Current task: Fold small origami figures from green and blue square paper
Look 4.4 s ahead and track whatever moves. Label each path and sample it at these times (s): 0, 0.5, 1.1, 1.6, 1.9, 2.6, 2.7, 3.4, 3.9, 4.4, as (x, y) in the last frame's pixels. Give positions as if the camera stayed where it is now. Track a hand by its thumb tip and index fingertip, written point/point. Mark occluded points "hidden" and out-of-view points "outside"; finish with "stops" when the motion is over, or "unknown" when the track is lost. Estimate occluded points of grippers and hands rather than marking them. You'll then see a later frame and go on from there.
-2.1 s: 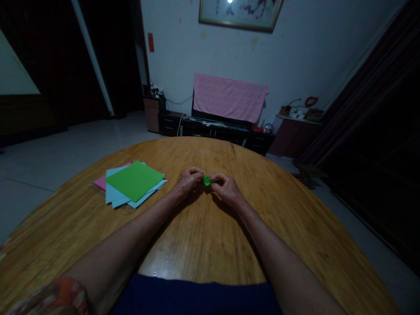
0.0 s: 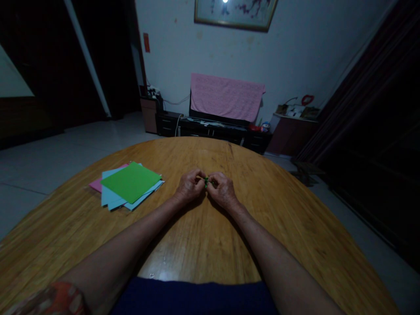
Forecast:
right hand: (209, 183)/(208, 185) (208, 185)/(206, 181) (208, 182)/(206, 179) (210, 178)/(213, 177) (209, 181)/(208, 178) (213, 178)/(211, 174) (211, 179)/(209, 177) (208, 183)/(207, 184) (208, 181)/(209, 185) (211, 181)/(210, 185)

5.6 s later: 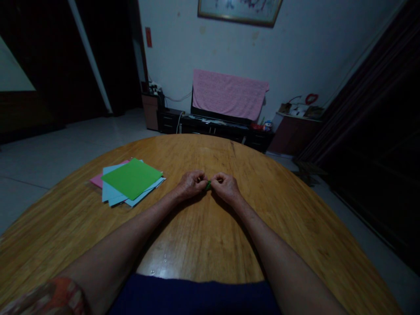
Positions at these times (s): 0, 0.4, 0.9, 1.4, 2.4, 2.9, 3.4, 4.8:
small green origami figure: (208, 185) (209, 184) (208, 183) (206, 185) (208, 184) (206, 178) (209, 175) (210, 179)
left hand: (206, 182)/(206, 184) (206, 181)/(205, 183) (205, 181)/(204, 184) (206, 182)/(203, 184) (207, 182)/(205, 184) (209, 184)/(209, 172) (209, 178)/(209, 170) (208, 181)/(207, 181)
right hand: (214, 180)/(213, 183) (213, 181)/(209, 180) (210, 185)/(209, 186) (208, 190)/(207, 189) (210, 186)/(209, 185) (211, 183)/(213, 182) stops

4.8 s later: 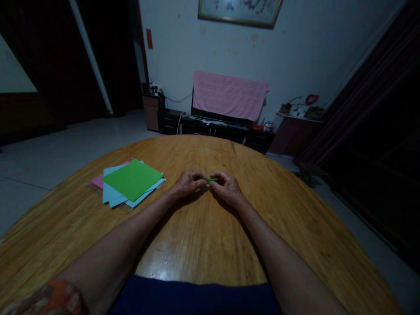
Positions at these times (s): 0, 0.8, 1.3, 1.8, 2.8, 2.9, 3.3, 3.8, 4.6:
right hand: (209, 182)/(209, 179) (209, 187)/(206, 184) (208, 187)/(207, 186) (210, 185)/(208, 186) (211, 185)/(209, 184) (210, 185)/(209, 184) (209, 186)/(209, 186) stops

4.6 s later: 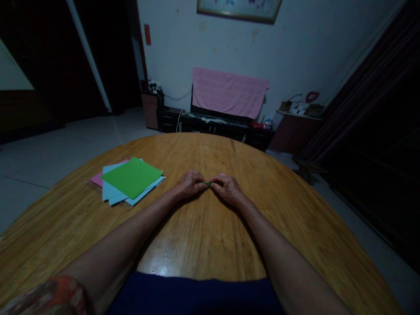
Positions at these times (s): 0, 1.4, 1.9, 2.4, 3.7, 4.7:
left hand: (207, 185)/(204, 188) (208, 181)/(205, 183) (209, 180)/(207, 182) (208, 178)/(207, 183) (208, 181)/(208, 175) (211, 183)/(212, 179)

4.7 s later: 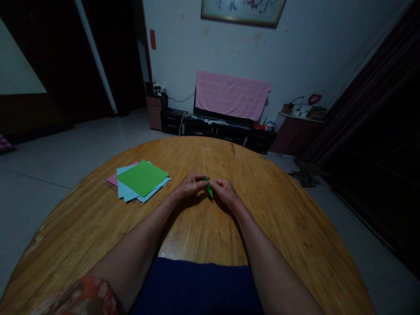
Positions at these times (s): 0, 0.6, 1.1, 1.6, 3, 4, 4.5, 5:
small green origami figure: (209, 188) (205, 185) (206, 183) (208, 176) (208, 181) (206, 177) stops
right hand: (209, 182)/(208, 188) (208, 180)/(209, 184) (208, 183)/(209, 185) (212, 182)/(211, 181) stops

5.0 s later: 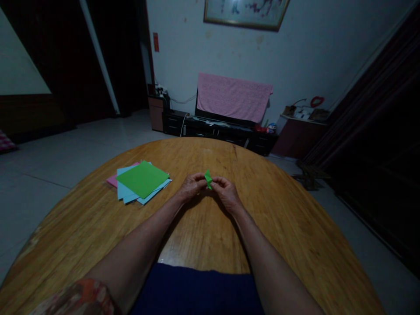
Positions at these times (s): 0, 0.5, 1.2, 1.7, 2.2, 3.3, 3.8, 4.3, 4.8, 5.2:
small green origami figure: (208, 179) (207, 179) (211, 188) (212, 188) (212, 189) (211, 189) (213, 188) (213, 188) (223, 178) (230, 171)
right hand: (210, 183)/(212, 181) (210, 183)/(211, 180) (219, 189)/(215, 188) (221, 191)/(218, 190) (221, 190)/(218, 191) (223, 190)/(221, 189) (223, 190)/(221, 189) (223, 190)/(221, 191) (232, 179)/(229, 179) (238, 171)/(236, 169)

